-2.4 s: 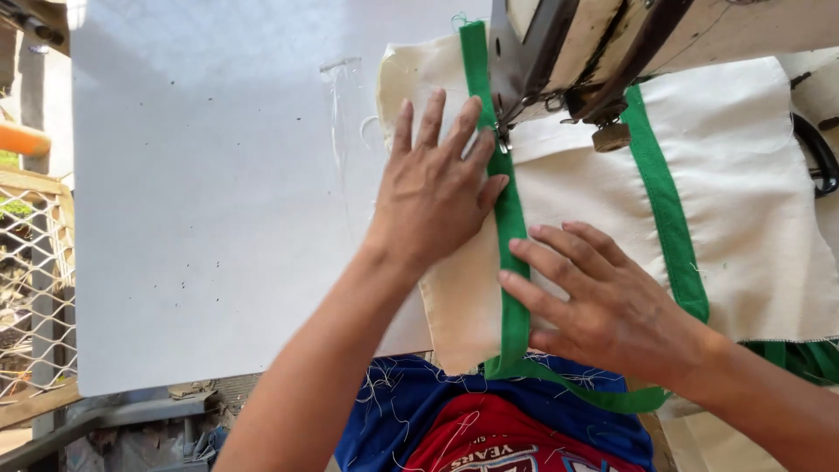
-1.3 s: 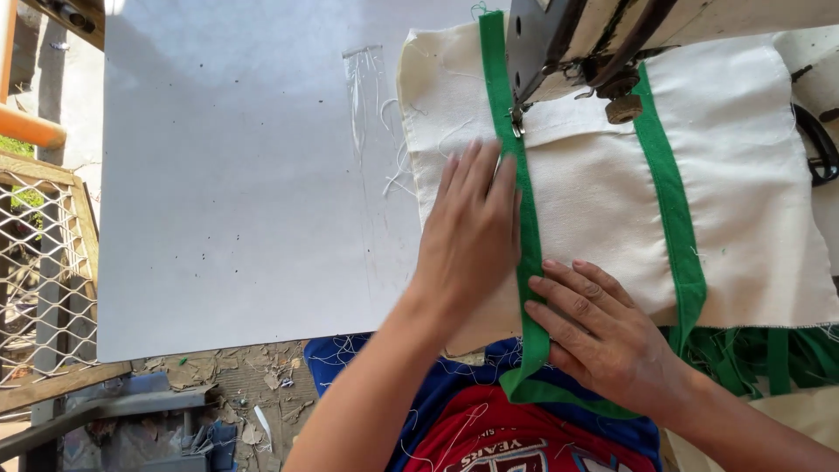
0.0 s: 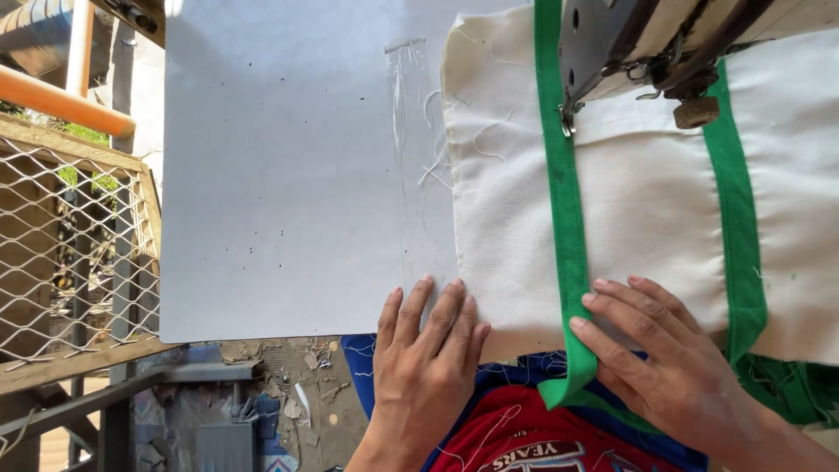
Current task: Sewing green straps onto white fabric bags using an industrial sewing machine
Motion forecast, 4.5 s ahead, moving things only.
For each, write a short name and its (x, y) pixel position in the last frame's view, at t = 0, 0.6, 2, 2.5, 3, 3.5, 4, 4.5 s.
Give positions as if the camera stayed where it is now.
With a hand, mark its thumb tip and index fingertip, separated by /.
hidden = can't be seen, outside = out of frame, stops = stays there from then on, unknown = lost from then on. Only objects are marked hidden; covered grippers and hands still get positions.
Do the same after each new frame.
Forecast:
white fabric bag panel with green straps: (649, 184) (659, 192) (645, 127) (644, 115) (649, 78) (641, 23) (634, 42) (633, 21)
left hand: (488, 324)/(475, 304) (532, 287)/(516, 275) (407, 119)/(420, 100) (544, 244)/(569, 230) (524, 229)/(570, 223) (515, 170)/(565, 165) (499, 2)/outside (514, 12)/outside
right hand: (592, 362)/(574, 327) (594, 358)/(579, 330) (589, 301)/(576, 250) (590, 290)/(575, 260) (597, 259)/(585, 237) (599, 209)/(571, 175) (569, 228)/(576, 185) (580, 220)/(582, 184)

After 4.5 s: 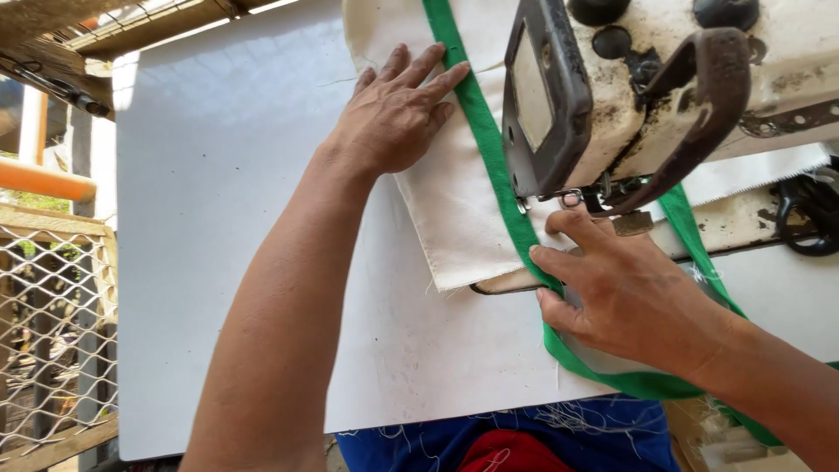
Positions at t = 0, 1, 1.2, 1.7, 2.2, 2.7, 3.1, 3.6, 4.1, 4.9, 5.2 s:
white fabric bag panel with green straps: (564, 111) (402, 172) (394, 188) (397, 163) (390, 201) (481, 335) (479, 330) (485, 327) (467, 321) (438, 239) (451, 244)
left hand: (454, 102)/(466, 64) (485, 263)/(511, 223) (489, 266)/(514, 221) (482, 248)/(510, 204) (468, 306)/(446, 229) (520, 260)/(516, 223) (514, 255)/(521, 231) (513, 251)/(521, 228) (571, 360)/(544, 292) (534, 270)/(510, 203) (559, 358)/(533, 284)
right hand: (539, 298)/(536, 262) (556, 260)/(538, 216) (561, 259)/(537, 210) (559, 245)/(537, 201) (575, 226)/(537, 184) (570, 245)/(556, 197) (568, 252)/(559, 203) (569, 255)/(558, 196) (586, 387)/(562, 347) (570, 331)/(542, 289) (576, 416)/(556, 391)

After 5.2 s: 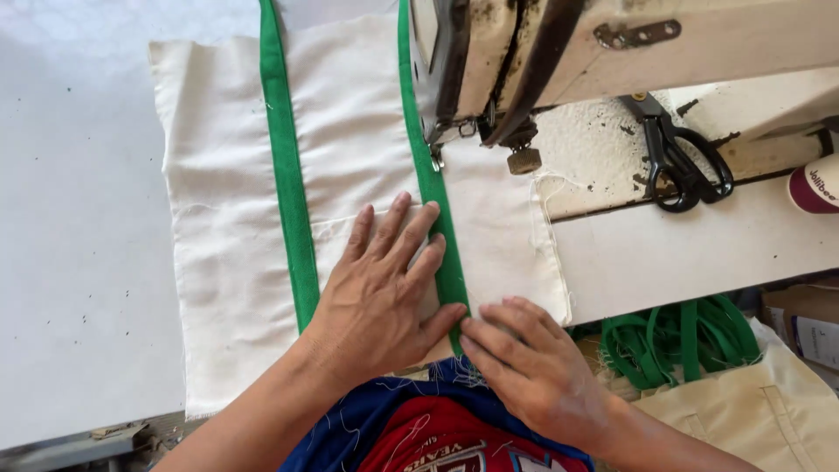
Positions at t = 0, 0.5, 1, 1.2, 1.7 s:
white fabric bag panel with green straps: (361, 197) (356, 197) (348, 132) (348, 121) (335, 63)
left hand: (463, 307)/(442, 240) (420, 353)/(450, 340) (420, 289)/(441, 276) (423, 278)/(431, 271) (401, 228)/(433, 213)
right hand: (477, 360)/(459, 340) (476, 384)/(457, 361) (444, 342)/(448, 292) (442, 335)/(446, 276) (443, 290)/(441, 225)

